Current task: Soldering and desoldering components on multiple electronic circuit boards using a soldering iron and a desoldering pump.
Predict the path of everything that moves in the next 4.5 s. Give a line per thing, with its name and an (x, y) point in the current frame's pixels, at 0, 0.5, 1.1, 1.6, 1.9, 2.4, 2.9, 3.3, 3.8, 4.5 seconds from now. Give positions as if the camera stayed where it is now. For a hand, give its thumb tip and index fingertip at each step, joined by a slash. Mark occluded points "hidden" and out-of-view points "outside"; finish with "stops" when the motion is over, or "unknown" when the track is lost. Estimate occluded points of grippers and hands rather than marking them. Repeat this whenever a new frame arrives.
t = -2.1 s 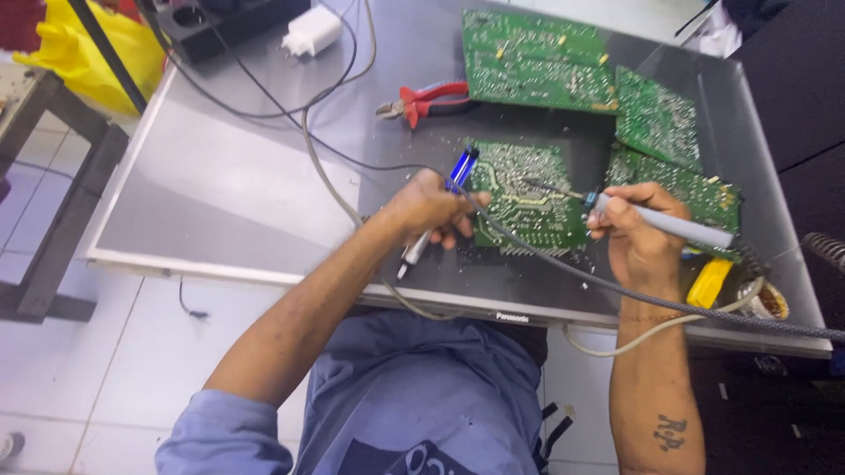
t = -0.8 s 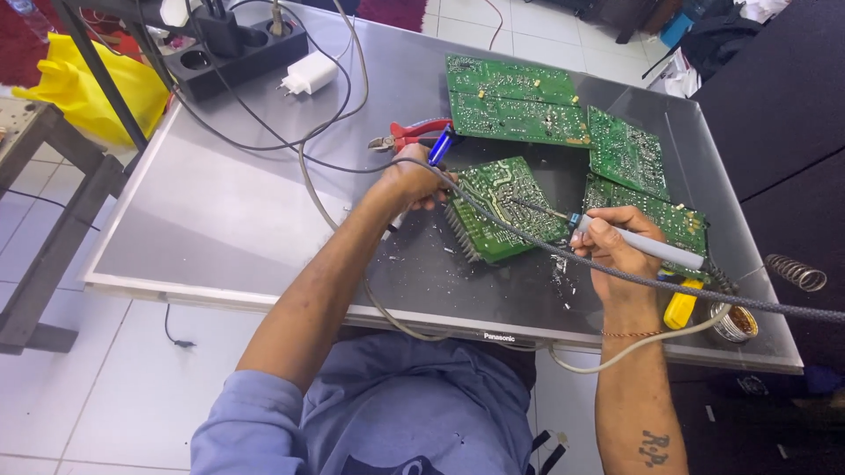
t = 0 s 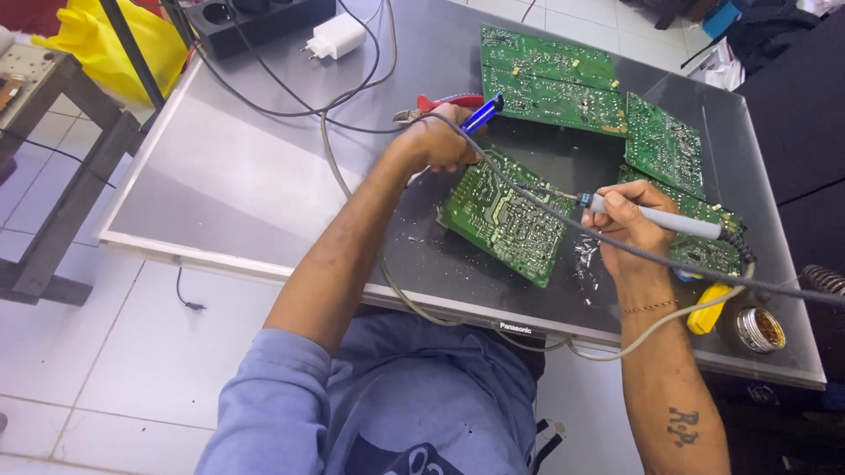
grey soldering iron: (636, 212) (624, 209) (625, 215) (623, 225) (621, 227) (612, 237) (618, 229) (619, 229) (610, 235) (571, 276)
left hand: (475, 156)/(477, 140) (476, 171)/(469, 167) (475, 164)/(475, 160) stops
right hand: (609, 193)/(601, 187) (601, 190)/(592, 184) (601, 198)/(594, 193) (596, 206)/(593, 202) (591, 209)/(589, 206) (580, 217)/(583, 212) (589, 210)/(587, 209) (590, 211)/(588, 211) (580, 219)/(583, 216) (535, 249)/(548, 254)

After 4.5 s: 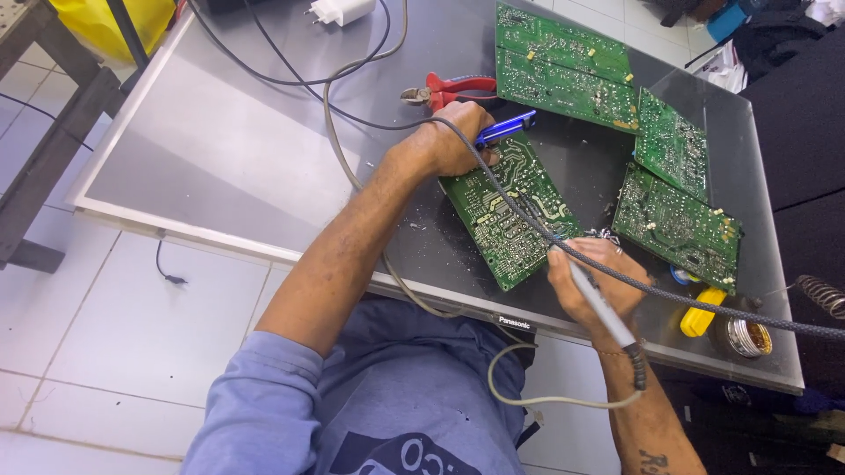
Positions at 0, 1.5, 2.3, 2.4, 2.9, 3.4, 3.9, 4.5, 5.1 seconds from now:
grey soldering iron: (581, 278) (618, 242) (623, 238) (623, 239) (621, 243) (622, 241) (623, 239) (621, 239) (619, 250)
left hand: (491, 160)/(490, 153) (494, 162)/(492, 152) (497, 162)/(497, 150) (497, 160)/(498, 151) (497, 158)/(496, 150) (498, 174)/(489, 154) stops
right hand: (546, 248)/(559, 254) (594, 221)/(596, 220) (598, 218)/(599, 221) (598, 221)/(599, 223) (598, 220)/(598, 223) (600, 220)/(601, 224) (599, 219)/(599, 222) (599, 219)/(600, 223) (595, 226)/(594, 228)

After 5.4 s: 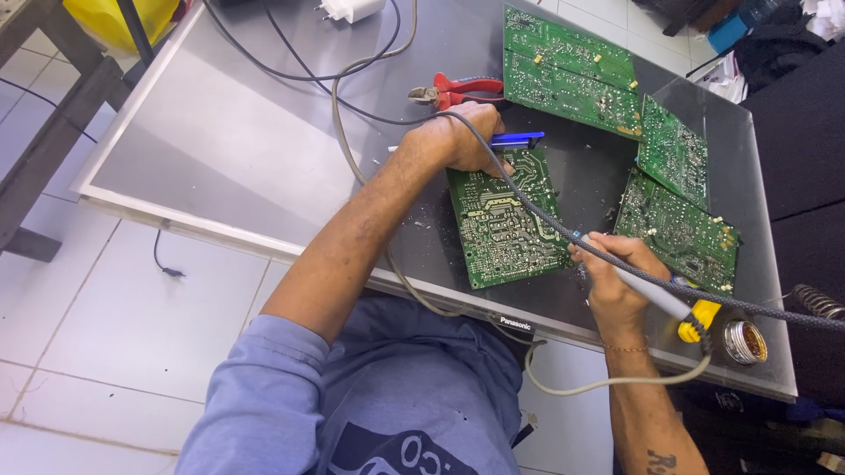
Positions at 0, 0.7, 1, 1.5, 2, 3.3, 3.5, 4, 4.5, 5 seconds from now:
grey soldering iron: (613, 264) (569, 288) (585, 289) (616, 266) (590, 284) (591, 289) (618, 273) (618, 261) stops
right hand: (585, 240)/(592, 238) (546, 262)/(556, 262) (562, 261)/(570, 262) (592, 242)/(595, 237) (568, 258)/(575, 261) (577, 259)/(582, 264) (591, 243)/(590, 246) (596, 235)/(594, 241) stops

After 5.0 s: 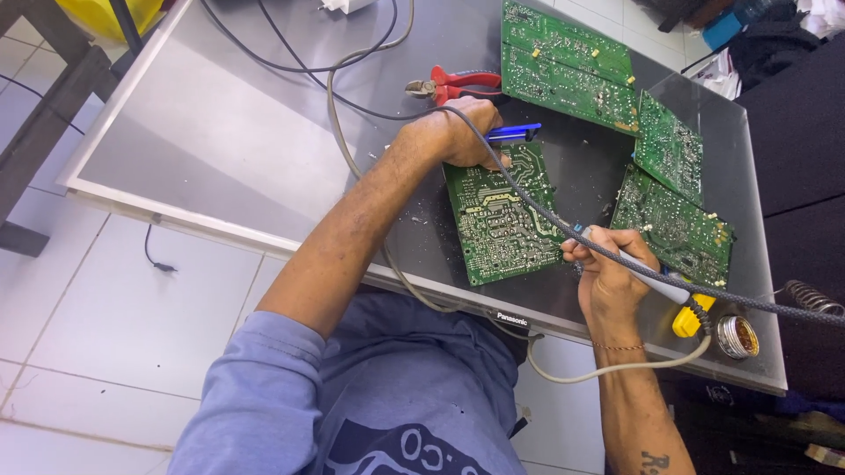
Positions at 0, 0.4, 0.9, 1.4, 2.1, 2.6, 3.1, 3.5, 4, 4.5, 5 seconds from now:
grey soldering iron: (615, 255) (615, 255) (620, 251) (620, 253) (616, 258) (615, 261) (606, 264) (595, 274) (562, 289) stops
blue desoldering pump: (467, 139) (460, 132) (447, 167) (445, 163) (445, 165) (446, 165) (446, 167) stops
left hand: (499, 169)/(491, 150) (503, 152)/(489, 128) (483, 197)/(476, 167) (481, 193)/(468, 165) (481, 193)/(471, 167) (481, 194)/(469, 168) (482, 193)/(471, 167) (481, 193)/(470, 168) (486, 199)/(470, 173) stops
right hand: (595, 227)/(591, 236) (596, 225)/(593, 235) (600, 229)/(595, 235) (601, 228)/(596, 234) (598, 232)/(595, 236) (595, 232)/(592, 234) (581, 239)/(585, 239) (576, 248)/(582, 249) (546, 248)/(549, 261) (546, 253)/(554, 259) (546, 247)/(546, 261)

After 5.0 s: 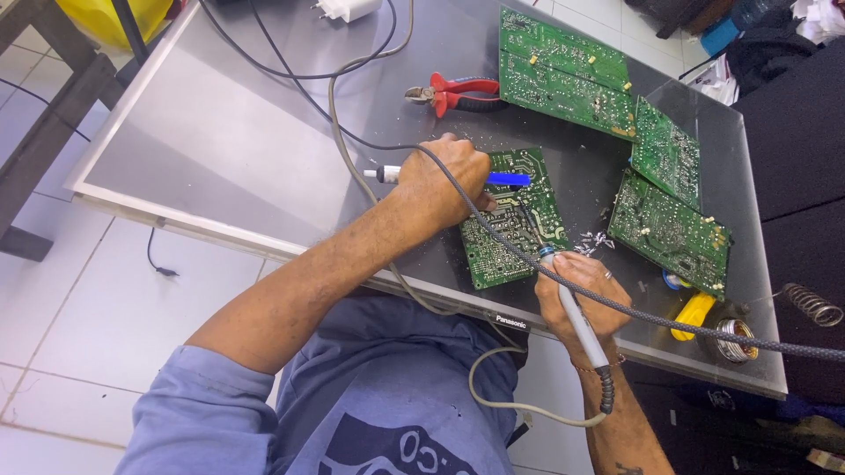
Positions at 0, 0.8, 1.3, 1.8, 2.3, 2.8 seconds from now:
grey soldering iron: (562, 292) (623, 263) (618, 252) (615, 254) (602, 272) (608, 268)
left hand: (489, 205)/(467, 180) (479, 194)/(464, 172) stops
right hand: (544, 251)/(544, 264) (606, 235)/(602, 245) (596, 227)/(593, 237) (593, 231)/(593, 237) (577, 248)/(585, 247) (582, 243)/(585, 245)

